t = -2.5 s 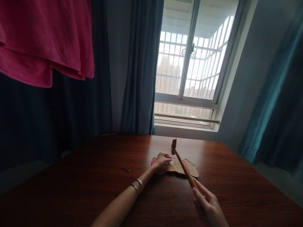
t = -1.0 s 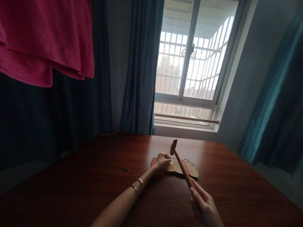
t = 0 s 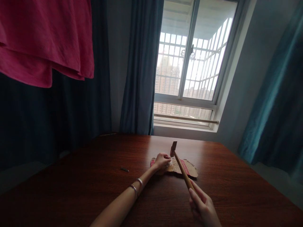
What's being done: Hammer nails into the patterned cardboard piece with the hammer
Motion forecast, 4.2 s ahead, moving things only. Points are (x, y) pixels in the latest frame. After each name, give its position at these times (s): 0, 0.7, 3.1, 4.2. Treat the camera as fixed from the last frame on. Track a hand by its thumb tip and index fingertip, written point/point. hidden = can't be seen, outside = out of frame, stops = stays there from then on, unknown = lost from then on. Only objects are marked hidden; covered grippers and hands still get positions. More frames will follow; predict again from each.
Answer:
wooden-handled hammer: (183, 173) (183, 173) (219, 188) (221, 190)
right hand: (190, 189)/(188, 181) (190, 188)/(188, 180) (227, 204)/(233, 201) (183, 163)/(181, 163)

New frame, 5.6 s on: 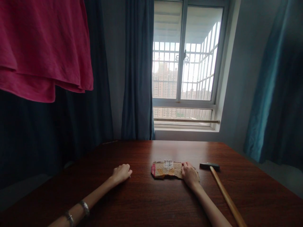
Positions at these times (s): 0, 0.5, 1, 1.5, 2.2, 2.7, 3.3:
small metal nail: hidden hidden hidden (158, 162) (171, 168) (176, 163) (174, 161)
right hand: (184, 167)/(182, 166) (184, 167)/(182, 166) (184, 167)/(182, 166) (181, 164)/(178, 163) (173, 167)/(170, 168) (178, 161)/(176, 161) (174, 160)/(172, 159)

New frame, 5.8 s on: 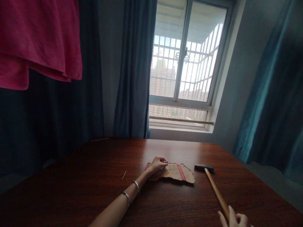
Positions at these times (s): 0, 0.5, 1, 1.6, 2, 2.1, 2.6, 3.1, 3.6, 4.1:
wooden-handled hammer: hidden hidden (186, 177) (179, 176) (182, 175) (181, 174) (180, 177) (180, 178) (181, 175) (181, 178)

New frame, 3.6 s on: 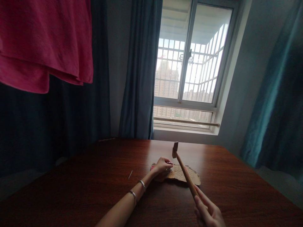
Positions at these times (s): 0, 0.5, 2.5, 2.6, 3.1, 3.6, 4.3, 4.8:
wooden-handled hammer: (187, 176) (187, 179) hidden hidden hidden (219, 190) (222, 194) (222, 194)
left hand: (173, 166)/(173, 166) (173, 166)/(173, 166) (172, 166)/(173, 165) (172, 166)/(173, 165) (172, 166)/(173, 166) (172, 166)/(172, 165) (173, 167)/(172, 163) (144, 161)/(141, 161)

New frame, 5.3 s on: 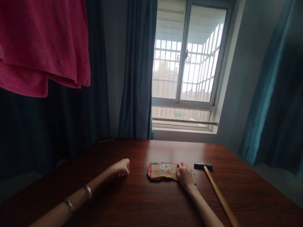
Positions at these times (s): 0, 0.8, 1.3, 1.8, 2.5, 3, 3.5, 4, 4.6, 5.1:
wooden-handled hammer: (217, 190) (217, 190) (217, 190) (217, 190) (217, 190) (217, 190) (217, 190) (217, 190) (214, 185) (188, 172)
small metal nail: (129, 172) (168, 167) (173, 162) (171, 161) (170, 163) stops
left hand: (127, 174)/(126, 173) (167, 167)/(166, 169) (171, 163)/(171, 165) (159, 150)/(163, 153) (170, 159)/(169, 157) (172, 163)/(171, 162) stops
right hand: (179, 168)/(178, 168) (171, 166)/(168, 166) (173, 163)/(171, 163) (171, 161)/(170, 162) (172, 163)/(170, 164) (172, 165)/(170, 166) (175, 165)/(173, 162) (225, 198)/(231, 195) (217, 195)/(215, 193) (193, 183)/(194, 187)

